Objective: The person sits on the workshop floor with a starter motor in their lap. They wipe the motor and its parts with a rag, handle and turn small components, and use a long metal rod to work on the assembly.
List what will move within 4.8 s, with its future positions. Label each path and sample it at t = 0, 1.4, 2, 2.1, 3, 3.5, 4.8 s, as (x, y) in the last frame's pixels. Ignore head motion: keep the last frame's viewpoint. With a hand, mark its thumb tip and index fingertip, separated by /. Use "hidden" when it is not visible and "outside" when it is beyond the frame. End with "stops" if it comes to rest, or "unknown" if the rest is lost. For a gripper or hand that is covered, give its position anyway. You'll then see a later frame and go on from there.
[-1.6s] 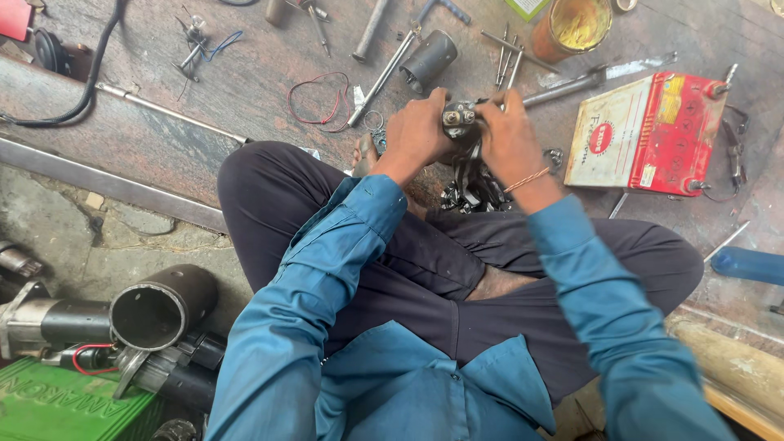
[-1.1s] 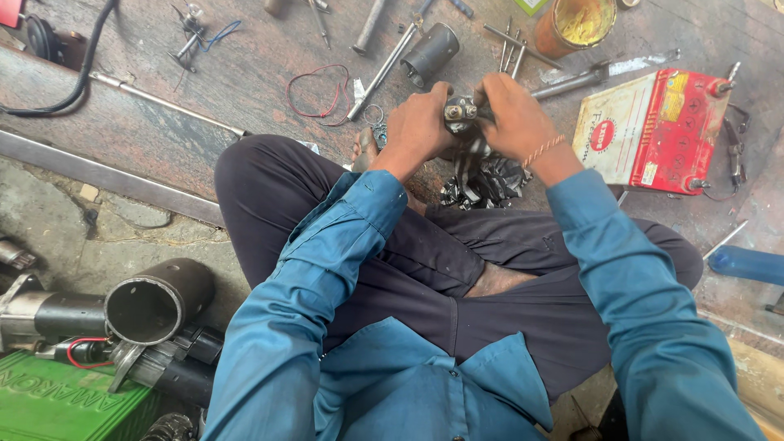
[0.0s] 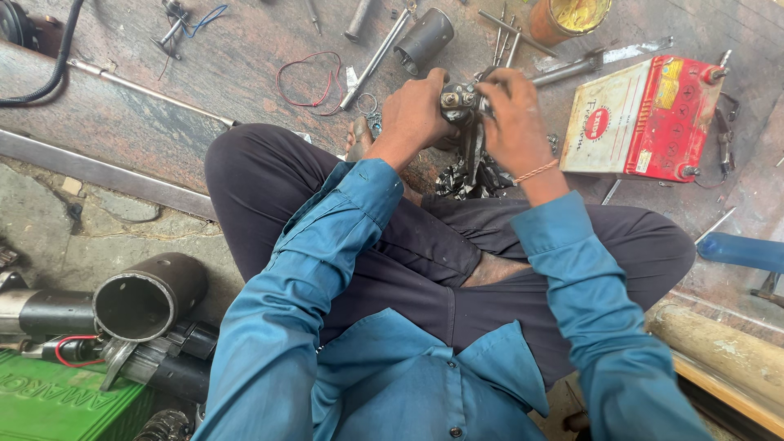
black and white patterned rag: (474, 159) (484, 137) (478, 147) (479, 146) (479, 146) (479, 145) (484, 152)
right hand: (491, 113)/(485, 86) (510, 93)/(506, 75) (498, 103)/(477, 88) (501, 101)/(479, 88) (506, 110)/(483, 87) (496, 108)/(471, 90) (510, 123)/(506, 115)

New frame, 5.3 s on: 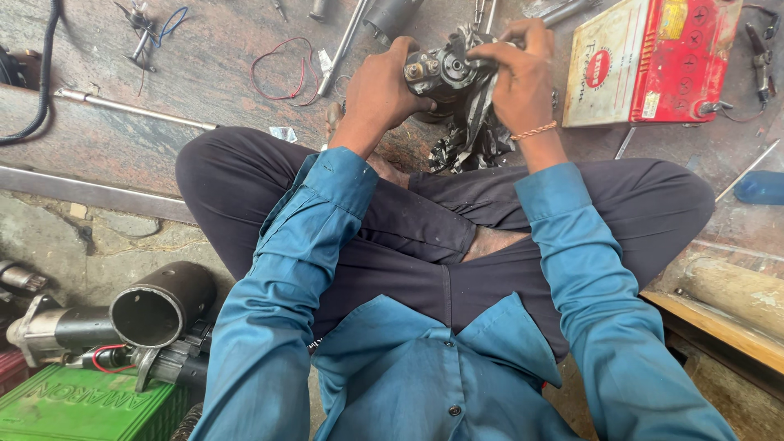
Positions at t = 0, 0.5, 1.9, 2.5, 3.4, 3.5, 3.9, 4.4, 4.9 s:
starter motor: (443, 76) (445, 73) (444, 73) (444, 74) (444, 70) (443, 72) (431, 92) (436, 79) (435, 67)
black and white patterned rag: (475, 116) (484, 114) (484, 108) (473, 123) (493, 117) (505, 105) (541, 113) (513, 113) (525, 99)
left hand: (431, 107)/(412, 49) (430, 105)/(412, 49) (431, 106)/(412, 50) (433, 109)/(413, 50) (433, 110)/(413, 23) (435, 119)/outside (373, 109)/(417, 56) (416, 120)/(411, 57) (428, 99)/(404, 51)
right hand: (507, 63)/(480, 51) (533, 62)/(514, 53) (537, 46)/(514, 20) (503, 76)/(495, 59) (540, 90)/(527, 88) (571, 79)/(562, 75) (659, 60)/(651, 52) (564, 87)/(577, 64) (466, 103)/(480, 63)

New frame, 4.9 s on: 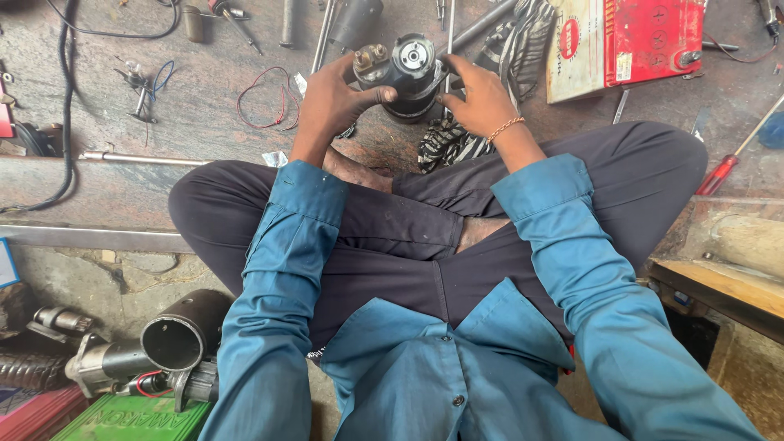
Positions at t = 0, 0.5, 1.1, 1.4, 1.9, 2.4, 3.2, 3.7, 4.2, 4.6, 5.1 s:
starter motor: (402, 69) (402, 77) (405, 82) (406, 81) (407, 79) (409, 78) stops
black and white patterned rag: (500, 83) (500, 83) (486, 97) (489, 96) (456, 109) (437, 104) (434, 121) (475, 110) (472, 110) (470, 108) (467, 106)
left hand: (396, 101)/(369, 59) (395, 113)/(370, 66) (406, 121)/(377, 63) (405, 120)/(380, 66) (407, 117)/(383, 62) (413, 116)/(386, 71) (426, 113)/(394, 69) (422, 113)/(393, 66) (420, 116)/(390, 70) (419, 115)/(392, 62) (418, 116)/(394, 62)
right hand: (441, 97)/(449, 55) (446, 97)/(445, 66) (526, 65)/(519, 50) (510, 88)/(504, 77) (452, 72)/(456, 57) (436, 93)/(423, 83) (450, 86)/(439, 71) (513, 89)/(524, 91) (500, 89)/(499, 98) (486, 124)/(486, 100) (489, 118)/(484, 101)

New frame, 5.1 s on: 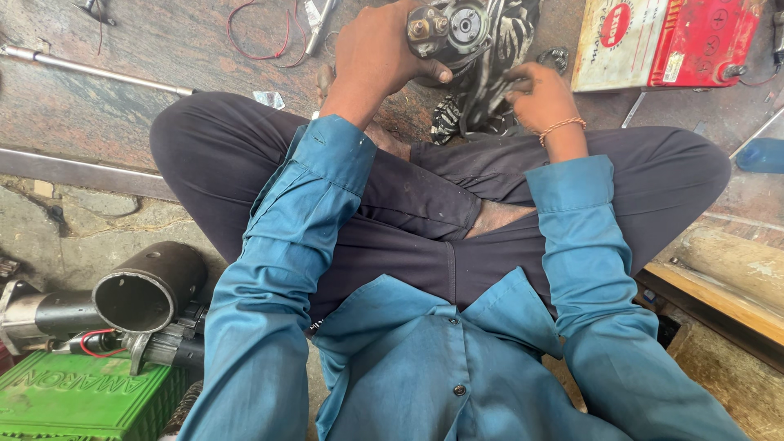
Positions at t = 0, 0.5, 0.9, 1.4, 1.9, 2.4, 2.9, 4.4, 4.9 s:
black and white patterned rag: (490, 78) (478, 88) (481, 84) (481, 83) (498, 82) (480, 83) (471, 90) (475, 97) (478, 93)
right hand: (507, 95)/(505, 76) (481, 89)/(485, 68) (495, 79)/(500, 68) (490, 74)/(496, 73) (546, 39)/(543, 44) (495, 42)/(509, 25) (494, 30)/(487, 14) (476, 41)/(478, 4) (479, 36)/(476, 21)

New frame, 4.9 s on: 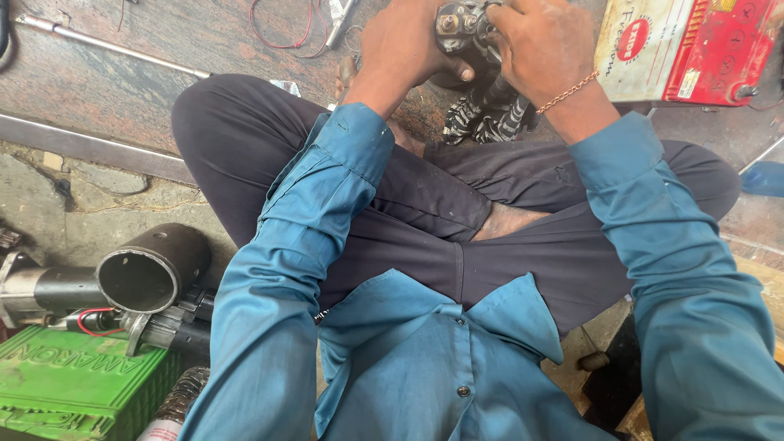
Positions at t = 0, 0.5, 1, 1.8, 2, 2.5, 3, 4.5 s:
starter motor: (469, 28) (472, 25) (478, 31) (470, 35) (468, 35) (456, 15) (437, 19) (444, 32)
black and white patterned rag: (495, 96) (491, 101) (532, 86) (590, 71) (580, 71) (564, 81) (558, 84) (542, 90)
left hand: (465, 76)/(446, 6) (467, 73)/(446, 16) (467, 74)/(447, 16) (459, 78)/(448, 6) (459, 79)/(452, 1) outside outside/(411, 9) outside
right hand: (500, 39)/(498, 24) (494, 24)/(505, 18) (588, 51)/(583, 54) (734, 36)/(745, 16) (704, 41)/(713, 21) (643, 42)/(653, 32) (617, 41)/(623, 40) (594, 53)/(596, 48)

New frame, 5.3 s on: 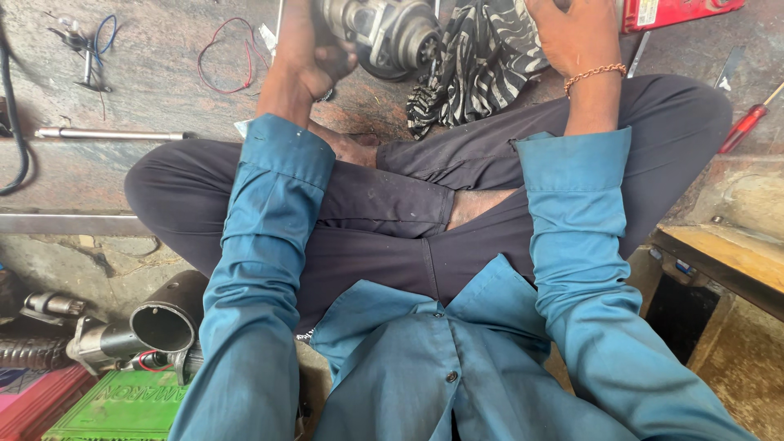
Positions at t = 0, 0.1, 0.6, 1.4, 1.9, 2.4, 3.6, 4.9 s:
black and white patterned rag: (481, 66) (482, 66) (481, 67) (464, 68) stops
long metal rod wrench: (437, 12) (437, 12) (437, 12) (437, 12) (459, 23) (463, 17) (405, 12) outside
left hand: outside/(341, 18) outside/(347, 23) outside/(342, 34) outside/(295, 20) (346, 80)/outside (363, 52)/outside (364, 61)/outside (365, 48)/outside
right hand: outside outside/(558, 1) outside/(556, 2) outside outside outside outside outside

